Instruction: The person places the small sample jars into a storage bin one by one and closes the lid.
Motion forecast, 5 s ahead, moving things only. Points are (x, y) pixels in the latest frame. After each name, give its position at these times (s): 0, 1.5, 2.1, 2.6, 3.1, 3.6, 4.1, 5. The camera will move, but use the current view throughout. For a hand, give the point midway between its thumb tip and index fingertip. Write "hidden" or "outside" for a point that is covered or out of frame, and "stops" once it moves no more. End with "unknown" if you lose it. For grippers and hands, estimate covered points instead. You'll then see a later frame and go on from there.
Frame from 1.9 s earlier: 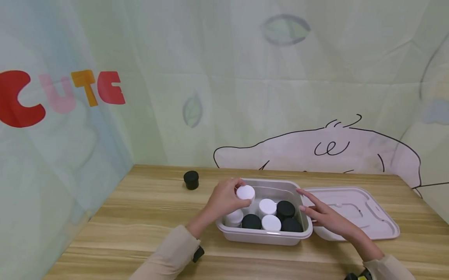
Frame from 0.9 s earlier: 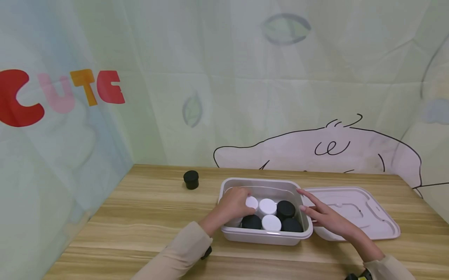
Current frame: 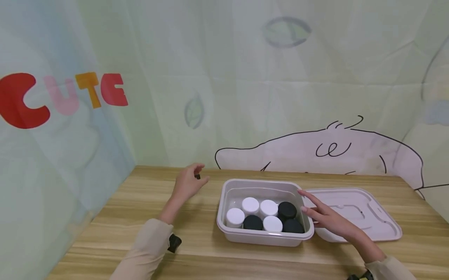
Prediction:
small black jar: (196, 178) (197, 176) (215, 173) (231, 182) (235, 192) (237, 198) stops
left hand: (200, 171) (191, 172) (210, 169) (225, 180) (231, 189) (231, 195) (232, 197) (292, 201)
right hand: (290, 197) (290, 197) (290, 197) (291, 197) (291, 197) (290, 197) (291, 197) (330, 190)

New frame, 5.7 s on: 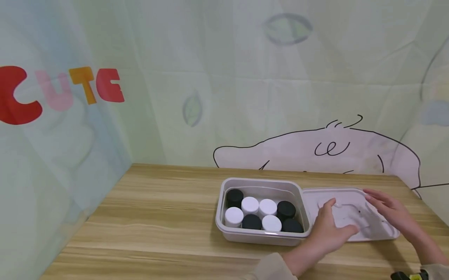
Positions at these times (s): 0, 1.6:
white plastic bin lid: (349, 214) (367, 214)
right hand: (353, 193) (391, 198)

